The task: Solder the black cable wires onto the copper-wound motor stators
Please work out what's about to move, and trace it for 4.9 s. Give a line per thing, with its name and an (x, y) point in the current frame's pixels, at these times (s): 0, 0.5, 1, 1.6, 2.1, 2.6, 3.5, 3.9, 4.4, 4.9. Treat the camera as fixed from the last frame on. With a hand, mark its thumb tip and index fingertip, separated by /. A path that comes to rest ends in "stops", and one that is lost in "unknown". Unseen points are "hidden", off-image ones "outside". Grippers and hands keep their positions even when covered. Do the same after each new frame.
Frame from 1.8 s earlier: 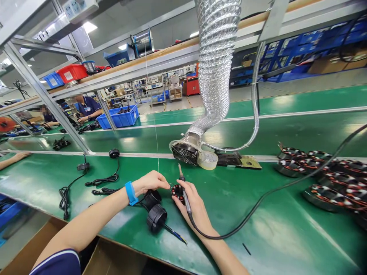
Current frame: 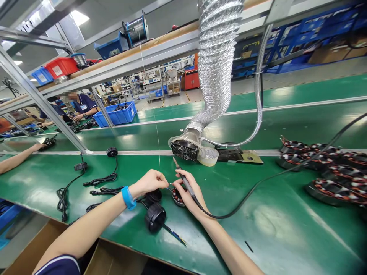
soldering iron: (186, 183) (187, 184) (187, 184) (312, 238) (284, 223) (268, 215) (184, 195) (196, 202) (185, 190) (183, 187)
copper-wound motor stator: (179, 196) (178, 196) (178, 196) (158, 164) stops
copper-wound motor stator: hidden hidden hidden outside (324, 233) (253, 214) (176, 190) (177, 192) (173, 186) (175, 186)
black round cap with cable: (153, 196) (152, 197) (152, 196) (142, 166) stops
left hand: (168, 186)/(168, 187) (172, 183)/(168, 191) (173, 183)/(171, 188) (153, 150)/(153, 154) (151, 159)/(152, 157) (165, 183)/(168, 192) (180, 181)/(182, 185) (173, 179)/(175, 186) (166, 179)/(168, 183) (168, 179)/(166, 183)
right hand: (177, 182)/(176, 172) (177, 182)/(176, 171) (178, 182)/(177, 171) (292, 228)/(282, 207) unknown

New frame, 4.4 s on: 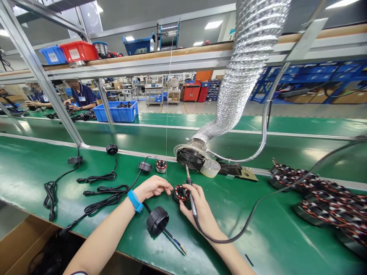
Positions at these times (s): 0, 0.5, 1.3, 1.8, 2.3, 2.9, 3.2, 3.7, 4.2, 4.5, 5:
soldering iron: (192, 199) (189, 195) (195, 197) (194, 195) (192, 194) (193, 195) (193, 196) (196, 195) (195, 188) (187, 191) (190, 191)
black round cap with cable: (158, 221) (158, 221) (158, 221) (158, 221) (158, 221) (158, 221) (158, 221) (160, 221) (160, 200) (160, 208) (161, 208)
left hand: (173, 185)/(173, 189) (174, 185)/(171, 189) (177, 181)/(176, 185) (182, 183)/(177, 189) (176, 197)/(171, 199) (168, 182)/(165, 187) (170, 196)/(167, 209) (180, 230)/(174, 229) (179, 193)/(173, 192) (175, 196)/(173, 195) (177, 194)/(174, 198)
right hand: (183, 199)/(182, 186) (183, 200)/(180, 185) (183, 202)/(184, 184) (182, 201)/(183, 186) (178, 197)/(182, 184) (180, 197)/(183, 185) (180, 197)/(183, 185) (181, 197)/(187, 184) (182, 185)/(185, 178) (176, 188)/(178, 181) (178, 191)/(181, 183)

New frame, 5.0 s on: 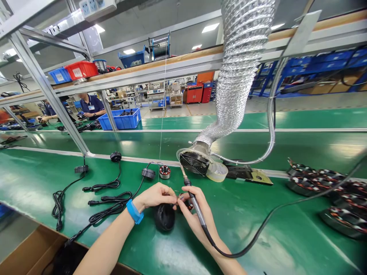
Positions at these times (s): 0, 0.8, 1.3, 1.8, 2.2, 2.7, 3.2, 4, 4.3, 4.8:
soldering iron: (193, 199) (192, 200) (196, 200) (202, 199) (212, 208) (213, 207) (210, 207) (214, 207) stops
black round cap with cable: (165, 217) (163, 220) (161, 216) (160, 206) stops
left hand: (179, 201)/(177, 206) (178, 207)/(178, 209) (180, 200)/(176, 204) (172, 191)/(172, 194) stops
right hand: (181, 198)/(183, 190) (180, 198)/(181, 188) (182, 196)/(184, 188) (190, 192)/(190, 184) (196, 196)/(191, 199) (196, 195)/(191, 198) (194, 195)/(189, 199) (197, 195)/(193, 198) stops

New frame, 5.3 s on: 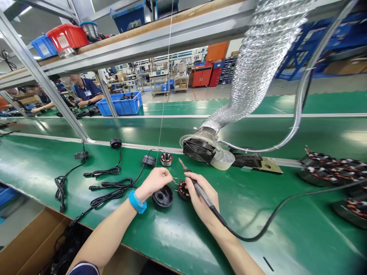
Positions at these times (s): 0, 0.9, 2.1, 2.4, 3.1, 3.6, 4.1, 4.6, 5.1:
soldering iron: (199, 189) (191, 187) (192, 188) (193, 186) (193, 188) (188, 196) (221, 202) (220, 208) (223, 206)
left hand: (172, 179)/(171, 181) (178, 180)/(173, 183) (175, 180)/(170, 183) (174, 181)/(171, 184) (177, 186)/(173, 188) stops
right hand: (188, 180)/(184, 175) (184, 181)/(179, 171) (183, 185)/(181, 175) (183, 184)/(182, 173) (182, 186)/(180, 175) (182, 189)/(175, 181) (201, 186)/(196, 186) (201, 191)/(193, 196) (205, 189)/(195, 194)

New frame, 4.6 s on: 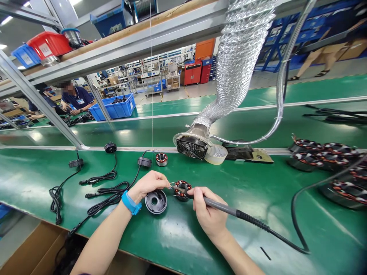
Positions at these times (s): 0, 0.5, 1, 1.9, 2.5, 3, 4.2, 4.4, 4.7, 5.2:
soldering iron: (213, 203) (217, 202) (221, 200) (186, 191) (186, 192) (185, 193) (195, 195) (195, 196) (207, 201) (214, 222)
right hand: (195, 188)/(187, 194) (198, 186)/(190, 192) (203, 184)/(194, 191) (178, 186)/(174, 174) (179, 187)/(173, 176) (178, 189)/(173, 178) (183, 192)/(184, 177) (183, 192)/(185, 177) (194, 191)/(193, 181) (200, 205)/(191, 205)

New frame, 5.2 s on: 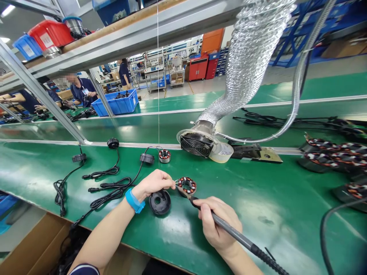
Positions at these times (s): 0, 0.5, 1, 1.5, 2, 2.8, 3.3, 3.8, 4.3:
soldering iron: (219, 221) (220, 219) (225, 219) (206, 201) (193, 191) stops
left hand: (176, 185)/(174, 190) (176, 185)/(174, 190) (175, 184)/(174, 190) (176, 184)/(174, 190) (178, 190)/(172, 190) (178, 192)/(168, 190) (178, 188)/(171, 190) (181, 189)/(175, 188) (183, 187)/(174, 188)
right hand: (204, 203)/(194, 203) (204, 202)/(195, 202) (208, 200)/(199, 199) (195, 190)/(190, 181) (187, 190)/(182, 174) (190, 193)/(186, 176) stops

